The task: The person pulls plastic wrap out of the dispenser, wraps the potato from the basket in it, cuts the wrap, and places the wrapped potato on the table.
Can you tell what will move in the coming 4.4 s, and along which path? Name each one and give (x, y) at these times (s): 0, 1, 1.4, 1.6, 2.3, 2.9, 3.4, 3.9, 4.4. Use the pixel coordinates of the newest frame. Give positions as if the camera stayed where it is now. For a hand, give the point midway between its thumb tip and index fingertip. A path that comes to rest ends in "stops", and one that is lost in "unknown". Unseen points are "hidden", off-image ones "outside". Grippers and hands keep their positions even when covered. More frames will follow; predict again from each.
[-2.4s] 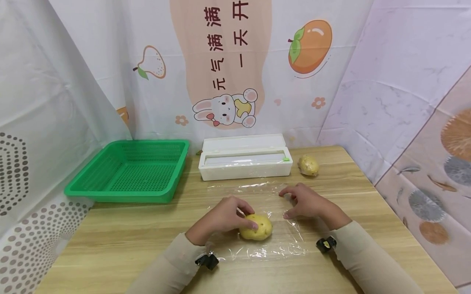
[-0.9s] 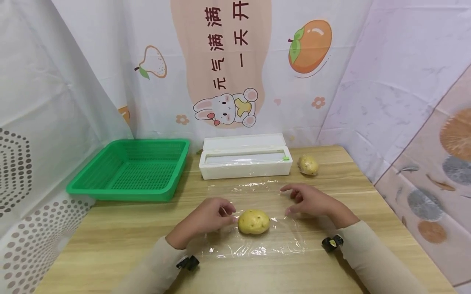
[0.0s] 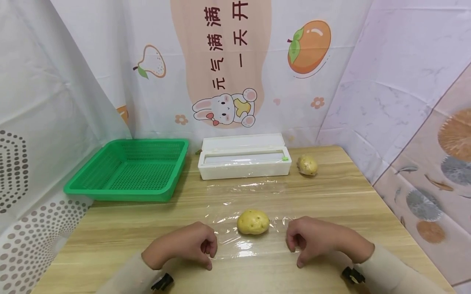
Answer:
clear plastic wrap sheet: (252, 216) (250, 207) (250, 206) (250, 206) (250, 205) (250, 205) (250, 205) (252, 205) (250, 201)
left hand: (208, 266) (207, 235) (210, 222) (211, 222) (215, 225) (215, 225) (213, 226) (222, 221) (243, 229)
right hand: (296, 261) (295, 230) (289, 220) (287, 220) (284, 221) (285, 221) (286, 220) (282, 215) (261, 227)

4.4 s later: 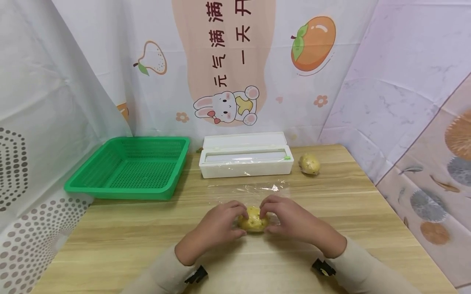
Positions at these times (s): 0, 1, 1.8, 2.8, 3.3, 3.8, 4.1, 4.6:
yellow potato: (253, 220) (254, 217) (253, 212) (253, 204) (251, 200) (251, 200) (250, 200) (249, 195)
clear plastic wrap sheet: (252, 200) (251, 198) (250, 193) (253, 189) (251, 186) stops
left hand: (245, 229) (245, 220) (243, 208) (242, 200) stops
right hand: (263, 227) (259, 218) (259, 210) (259, 200) stops

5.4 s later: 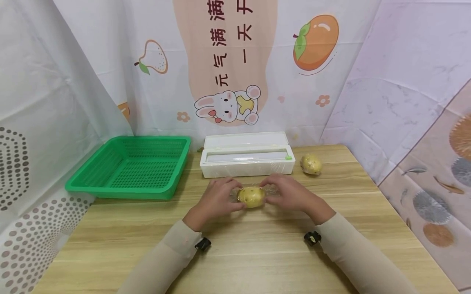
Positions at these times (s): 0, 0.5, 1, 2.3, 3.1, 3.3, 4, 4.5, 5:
small green cutter slider: (288, 158) (288, 158) (288, 158) (291, 159) hidden hidden hidden (268, 159) (262, 160)
left hand: (243, 199) (250, 181) (260, 169) (289, 159) (285, 159) (283, 159) (275, 160) (266, 160) (259, 161)
right hand: (261, 193) (285, 159) (284, 162) (287, 158) stops

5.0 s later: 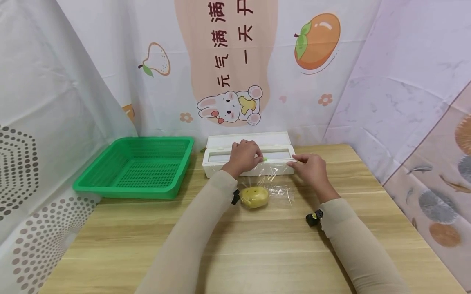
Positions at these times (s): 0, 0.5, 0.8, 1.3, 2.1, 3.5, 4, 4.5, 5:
small green cutter slider: (264, 159) (257, 160) (253, 159) (250, 159) (237, 160) (207, 161) (207, 161) hidden hidden
left hand: (261, 161) (254, 160) (251, 161) (248, 161) (234, 161) (201, 163) (205, 162) (211, 164) (210, 166)

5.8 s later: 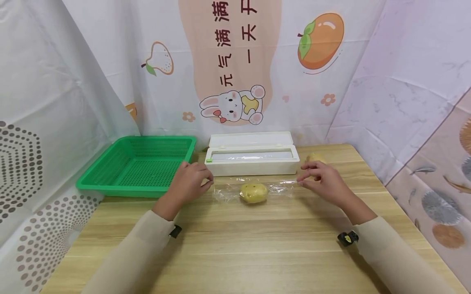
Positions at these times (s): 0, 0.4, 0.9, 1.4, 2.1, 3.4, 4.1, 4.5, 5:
yellow potato: (253, 194) (253, 194) (253, 194) (253, 194) (253, 194) (260, 203) (259, 209) stops
clear plastic wrap sheet: (255, 189) (254, 193) (255, 194) (255, 195) (251, 194) (262, 207) (260, 214) stops
left hand: (209, 183) (210, 195) (211, 200) (215, 202) (251, 212) (247, 207) (247, 208) (245, 207) (248, 223)
right hand: (299, 183) (302, 194) (299, 200) (297, 202) (266, 181) (266, 204) (265, 212) (268, 212) (268, 224)

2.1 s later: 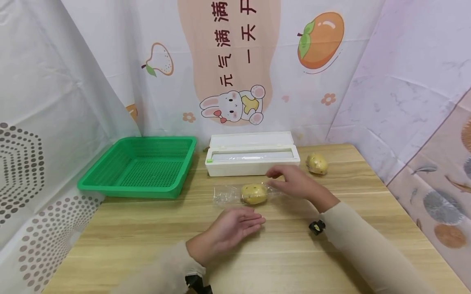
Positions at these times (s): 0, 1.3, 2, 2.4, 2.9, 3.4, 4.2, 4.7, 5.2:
yellow potato: (254, 194) (260, 203) (260, 209) stops
clear plastic wrap sheet: (252, 194) (262, 207) (260, 214) (260, 214) (260, 214) (260, 211) (259, 205) stops
left hand: (251, 212) (247, 208) (248, 208) (245, 207) (249, 223) (251, 229) (255, 221) (254, 218) (252, 216)
right hand: (267, 181) (267, 204) (266, 212) (269, 212) (268, 224) (268, 224) (268, 224) (264, 219) (263, 216)

